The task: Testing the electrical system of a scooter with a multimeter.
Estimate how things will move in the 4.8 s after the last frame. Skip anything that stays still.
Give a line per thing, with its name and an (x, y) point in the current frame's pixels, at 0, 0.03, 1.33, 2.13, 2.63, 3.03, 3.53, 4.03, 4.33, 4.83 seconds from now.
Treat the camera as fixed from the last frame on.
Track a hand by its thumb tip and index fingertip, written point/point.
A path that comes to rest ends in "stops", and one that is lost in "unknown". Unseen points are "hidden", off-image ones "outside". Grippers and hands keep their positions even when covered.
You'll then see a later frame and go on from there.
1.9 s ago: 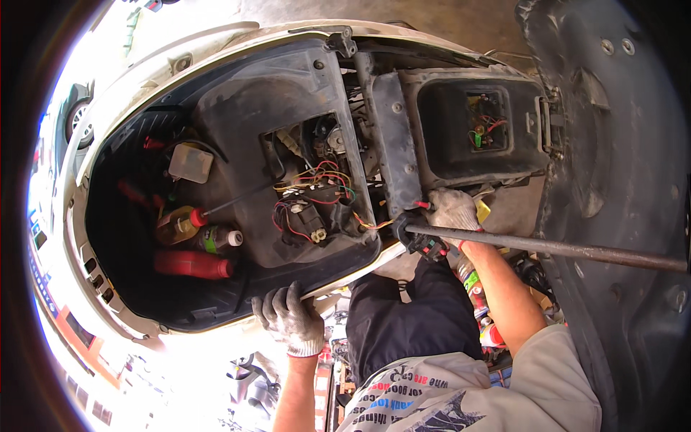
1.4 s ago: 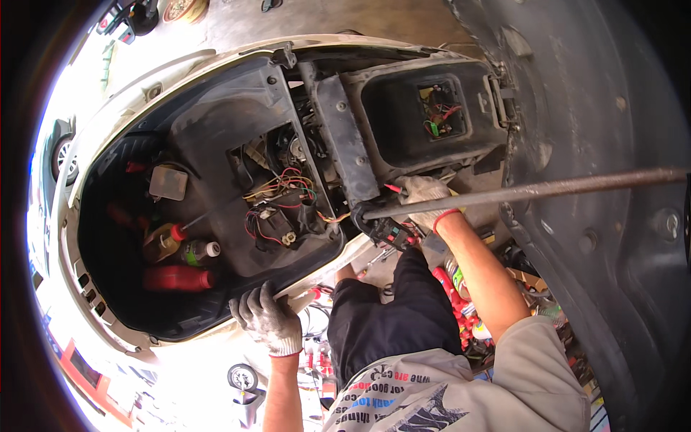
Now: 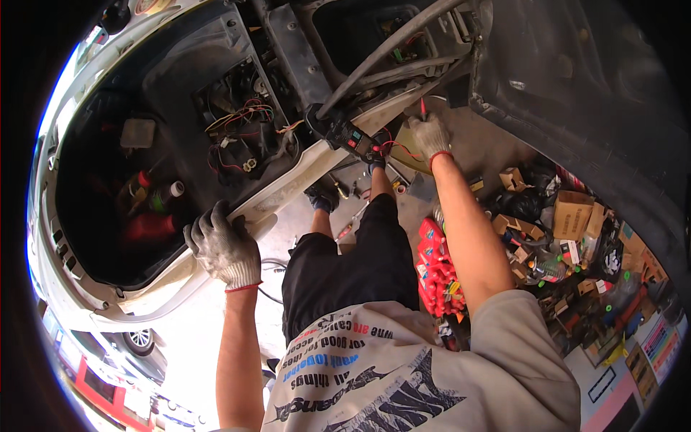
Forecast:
red multimeter test probe: (423, 108) (424, 110) (411, 85) (413, 78) (414, 69) (413, 74) (421, 77) (427, 79) (424, 87) (360, 104)
right hand: (412, 117)/(418, 121) (412, 117)/(418, 122) (419, 95)/(416, 75) (413, 90)/(417, 73) (404, 77)/(409, 80) (403, 86)/(411, 83) (407, 85)/(414, 83) (408, 83)/(417, 79) (410, 87)/(421, 83) (366, 109)/(360, 97)

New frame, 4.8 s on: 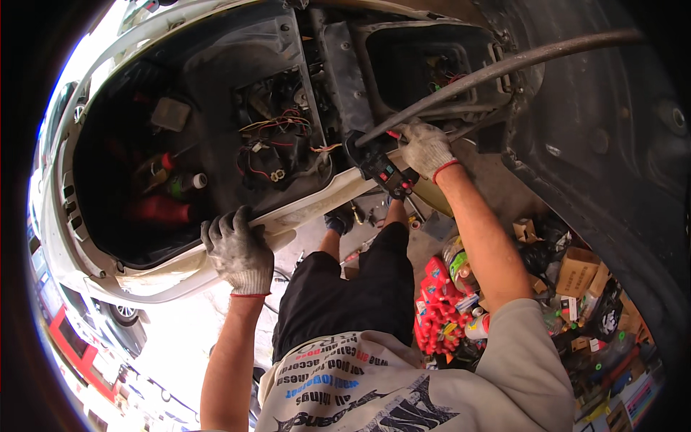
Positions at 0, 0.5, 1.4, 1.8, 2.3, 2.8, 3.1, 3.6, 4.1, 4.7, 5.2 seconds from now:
red multimeter test probe: (394, 135) (392, 146) (388, 164) (409, 142) (399, 143) (397, 141) (398, 147) (397, 167) (397, 169) (400, 166) (408, 137)
right hand: (400, 141)/(395, 128) (400, 148)/(394, 129) (394, 168)/(395, 144) (410, 145)/(411, 137) (407, 141)/(407, 138) (408, 141)/(406, 135) (409, 152)/(405, 135) (406, 176)/(401, 142) (404, 177)/(401, 142) (404, 175)/(403, 145) (404, 146)/(419, 135)

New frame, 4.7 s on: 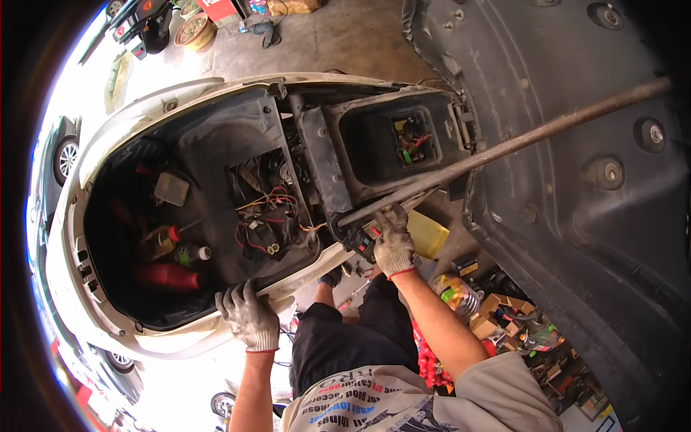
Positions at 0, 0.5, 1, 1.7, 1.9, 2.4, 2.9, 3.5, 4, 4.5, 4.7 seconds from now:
red multimeter test probe: (377, 230) (383, 202) (386, 195) (394, 198) (396, 194) (397, 193) (401, 190) (393, 192) stops
right hand: (381, 237)/(378, 212) (380, 211)/(392, 198) (388, 208)/(395, 195) (387, 204)/(397, 185) (386, 201)/(391, 182) (386, 201)/(388, 186) (398, 197)/(395, 184) (393, 198)/(396, 189) stops

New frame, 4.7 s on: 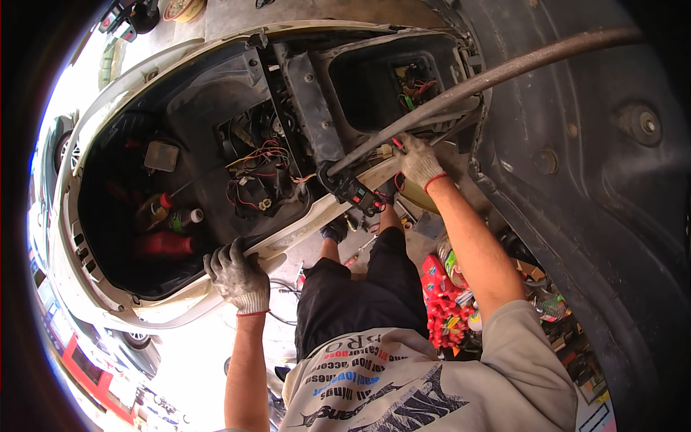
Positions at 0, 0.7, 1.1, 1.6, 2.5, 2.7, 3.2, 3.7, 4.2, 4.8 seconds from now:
red multimeter test probe: (397, 143) (418, 142) (425, 141) (428, 149) (412, 137) (413, 140) (407, 139) (405, 130) (402, 133) (437, 154)
right hand: (396, 151)/(396, 136) (406, 147)/(411, 133) (416, 143)/(421, 135) (414, 148)/(420, 150) (403, 141)/(408, 145) (402, 139)/(410, 146) (399, 136)/(409, 145) (398, 132)/(409, 134) (397, 134)/(410, 133) (427, 151)/(436, 141)

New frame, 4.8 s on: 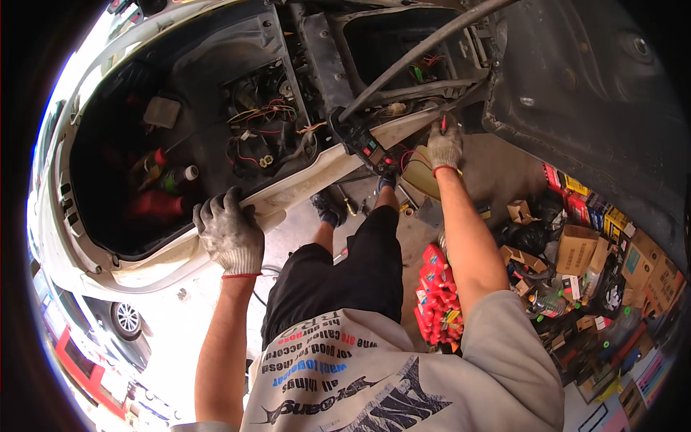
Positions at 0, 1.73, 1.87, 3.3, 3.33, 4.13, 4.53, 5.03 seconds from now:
red multimeter test probe: (444, 124) (382, 114) (384, 109) (395, 121) (393, 120) (390, 125) (398, 127) (408, 123)
right hand: (434, 121)/(442, 112) (394, 119)/(384, 101) (394, 118)/(384, 96) (398, 131)/(402, 102) (396, 131)/(402, 101) (393, 134)/(402, 104) (399, 137)/(407, 106) (403, 131)/(408, 108)

